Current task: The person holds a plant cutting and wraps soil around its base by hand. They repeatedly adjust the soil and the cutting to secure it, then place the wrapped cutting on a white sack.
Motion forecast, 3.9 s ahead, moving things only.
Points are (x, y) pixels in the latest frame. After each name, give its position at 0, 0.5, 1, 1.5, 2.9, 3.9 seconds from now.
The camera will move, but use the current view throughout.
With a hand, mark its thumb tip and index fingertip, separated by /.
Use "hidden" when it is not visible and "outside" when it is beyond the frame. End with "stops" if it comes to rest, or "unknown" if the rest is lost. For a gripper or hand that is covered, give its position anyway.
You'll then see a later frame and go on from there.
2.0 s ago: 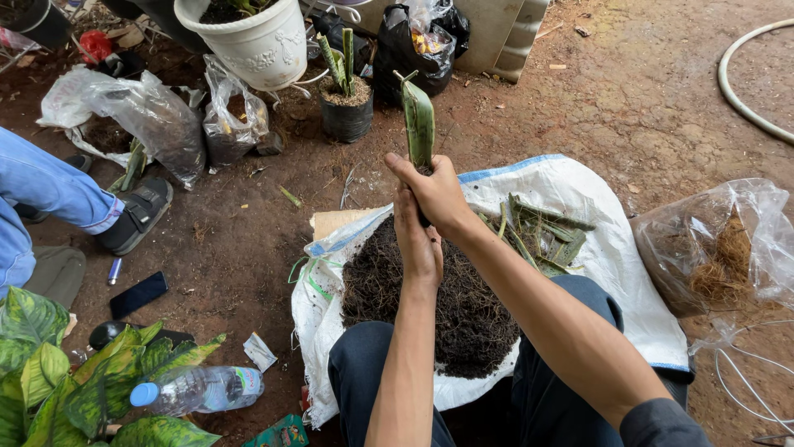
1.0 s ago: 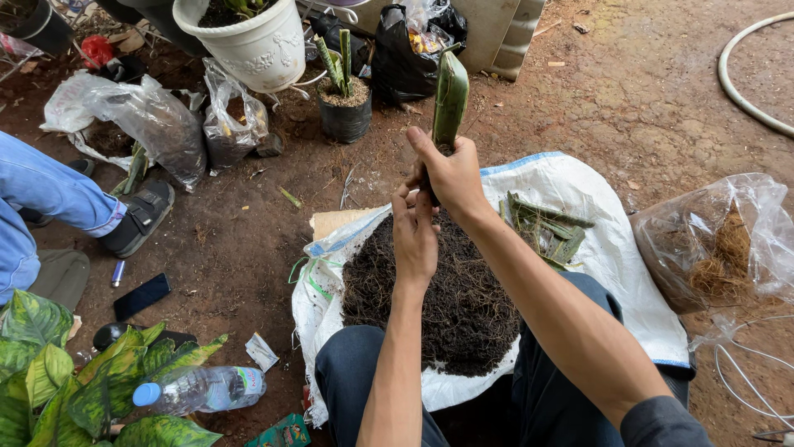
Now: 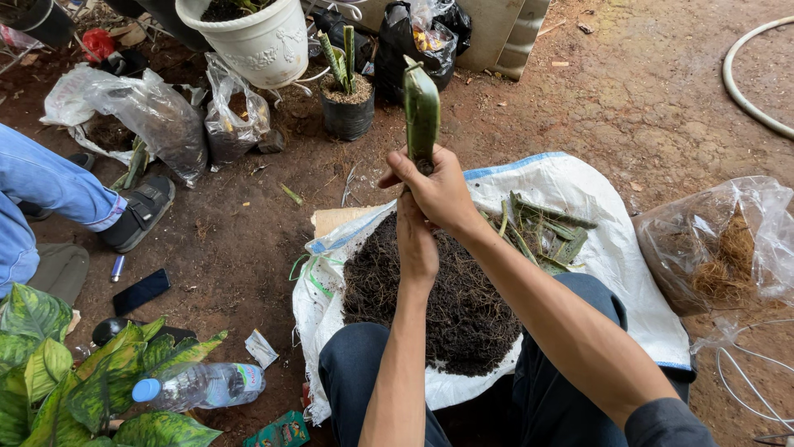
green leaf cutting with soil ball: (422, 134) (424, 144) (444, 132) (470, 128) (372, 157) (339, 188)
left hand: (403, 198)/(431, 187) (398, 205)/(435, 219) (439, 212)/(439, 227) (449, 205)/(447, 211) (356, 203)/(353, 182) (343, 198)/(366, 190)
right hand: (390, 159)/(391, 166) (387, 187)/(390, 197) (404, 157)/(419, 184) (429, 146)/(421, 151) (388, 147)/(354, 167) (358, 195)/(347, 205)

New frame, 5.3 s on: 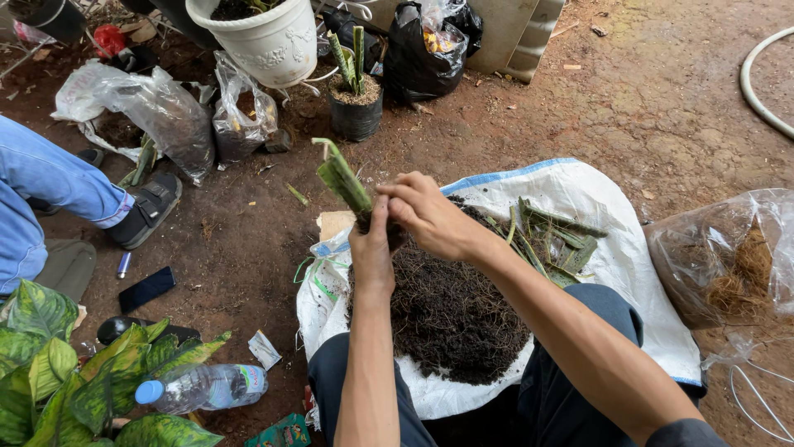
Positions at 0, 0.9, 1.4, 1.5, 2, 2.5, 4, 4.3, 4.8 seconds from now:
green leaf cutting with soil ball: (356, 196) (295, 233) (297, 225) (311, 217) (304, 224) (306, 225) (304, 213) (299, 234) (273, 246)
left hand: (380, 202)/(391, 203) (333, 231)/(331, 240) (326, 225)/(336, 239) (329, 222)/(346, 228) (337, 225)/(345, 220) (338, 232)/(338, 221) (340, 225)/(330, 216) (326, 227)/(325, 224) (305, 229)/(314, 245)
right hand: (392, 200)/(381, 189) (445, 216)/(456, 198) (457, 224)/(468, 211) (458, 224)/(469, 210) (446, 234)/(465, 213) (443, 237)/(461, 215) (443, 243)/(457, 218) stops

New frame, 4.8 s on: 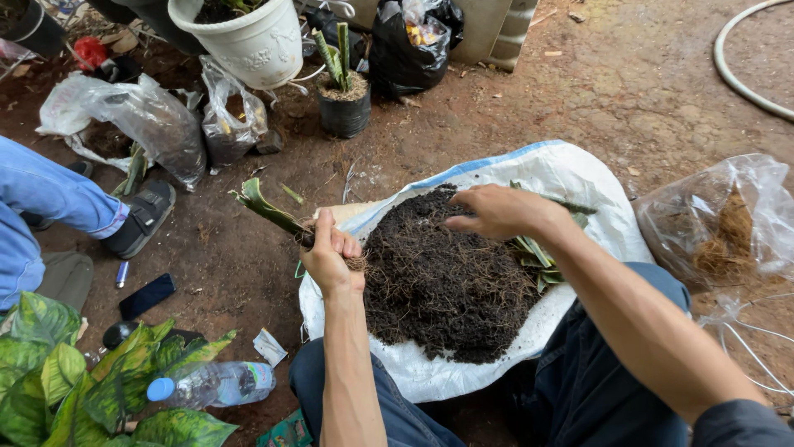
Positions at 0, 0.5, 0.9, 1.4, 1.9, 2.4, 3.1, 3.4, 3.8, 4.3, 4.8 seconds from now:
green leaf cutting with soil ball: (295, 228) (312, 229) (317, 216) (328, 212) (353, 218) (376, 226) (383, 226) (383, 224) (381, 222) (370, 218) (368, 219)
clump of dark fibrous soil: hidden hidden hidden (441, 223) (427, 205) (415, 219) (404, 226) (400, 223) (407, 220) (415, 211) (420, 210)
left hand: (323, 212)/(332, 227) (341, 231)/(339, 232) (341, 223)/(341, 222) (352, 217)/(351, 215) (360, 217)/(368, 221) (359, 224)/(395, 225) (360, 220)/(396, 213) (362, 222)/(403, 219) (362, 219)/(399, 219) (381, 216)/(389, 240) (359, 221)/(383, 217)
right hand: (448, 225)/(457, 203) (461, 214)/(473, 195) (439, 258)/(419, 230) (436, 242)/(437, 233) (417, 221)/(418, 215) (411, 239)/(409, 229) (404, 238)/(399, 232) (398, 238)/(390, 216) (403, 231)/(403, 225) (409, 227)/(419, 217) (421, 224)/(427, 218)

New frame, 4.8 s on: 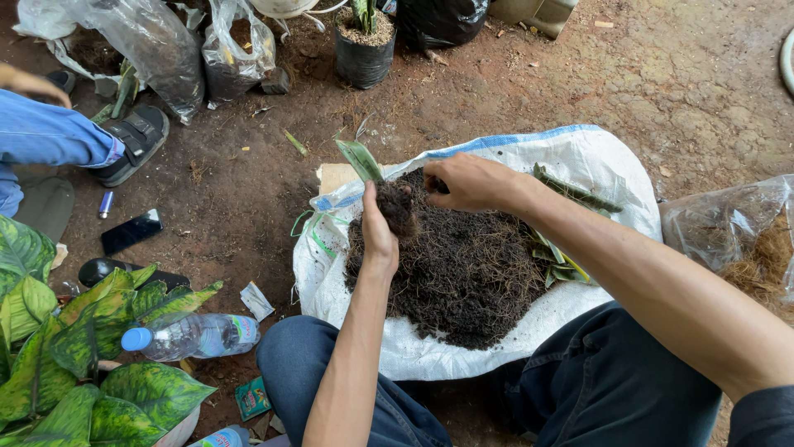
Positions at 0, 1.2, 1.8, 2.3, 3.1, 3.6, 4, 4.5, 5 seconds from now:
green leaf cutting with soil ball: (378, 185) (377, 181) (371, 185) (362, 186) stops
clump of dark fibrous soil: (435, 184) (445, 187) (444, 184) (439, 177) (437, 171) (438, 161) (440, 165) (438, 173) (427, 163)
left hand: (368, 186)/(394, 184) (376, 184)/(397, 195) (398, 186)/(397, 181) (389, 185)/(388, 205) (385, 179)/(390, 194) (381, 178)/(386, 194) stops
right hand: (434, 199)/(441, 193) (443, 203)/(457, 197) (458, 188)/(453, 192) (451, 187)/(443, 179) (430, 189)/(446, 176) (429, 171)/(442, 162) (433, 178)/(444, 159) (426, 191)/(450, 175) (420, 175)/(450, 174)

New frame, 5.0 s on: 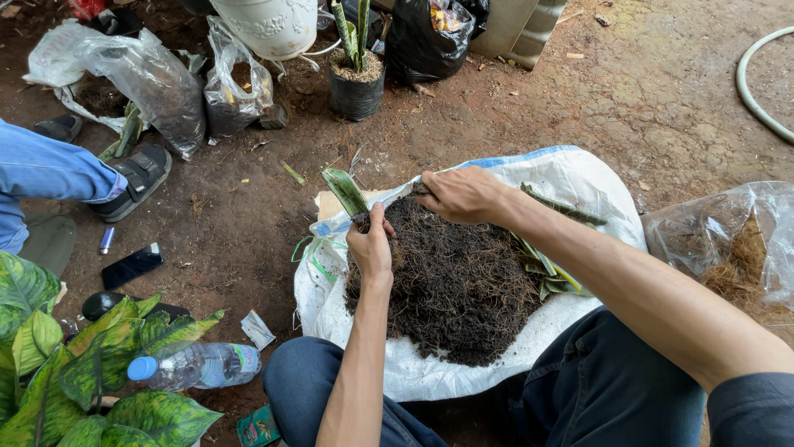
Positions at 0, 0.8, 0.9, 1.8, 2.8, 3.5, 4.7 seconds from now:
green leaf cutting with soil ball: (359, 211) (403, 207) (401, 208) (396, 206) (386, 206) stops
clump of dark fibrous soil: (422, 189) (425, 199) (424, 199) (427, 203) (409, 203) (411, 200) (416, 198)
left hand: (378, 206)/(384, 220) (429, 219)/(427, 214) (427, 217)/(425, 213) (417, 212)/(417, 216) (405, 211)/(410, 220) (406, 208)/(409, 214) (411, 207)/(411, 210)
right hand: (416, 200)/(444, 198) (428, 220)/(443, 212) (426, 220)/(448, 215) (427, 214)/(435, 203) (413, 220)/(443, 207) (418, 216)/(424, 205) (427, 203)/(428, 197)

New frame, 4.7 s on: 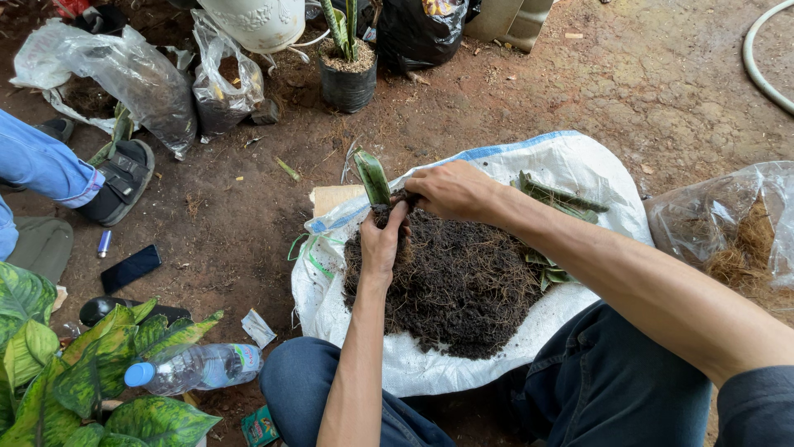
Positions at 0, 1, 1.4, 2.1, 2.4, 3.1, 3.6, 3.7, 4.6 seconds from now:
green leaf cutting with soil ball: (381, 202) (388, 207) (394, 205) (381, 200) (370, 199) (374, 198) (375, 190) (375, 189) (367, 182)
left hand: (403, 206)/(404, 208) (380, 208)/(401, 208) (381, 207)/(414, 207) (383, 201)/(400, 203) (373, 200)/(389, 203) (355, 199)/(385, 186) (370, 192)/(389, 183) (374, 192)/(388, 185) (367, 184)/(376, 171)
right hand: (419, 201)/(420, 194) (412, 205)/(417, 195) (408, 217)/(406, 206) (406, 212)/(406, 201) (405, 202)/(407, 195) (401, 192)/(391, 193) (397, 202)/(400, 199) (397, 201)/(402, 199) (403, 182)/(403, 178)

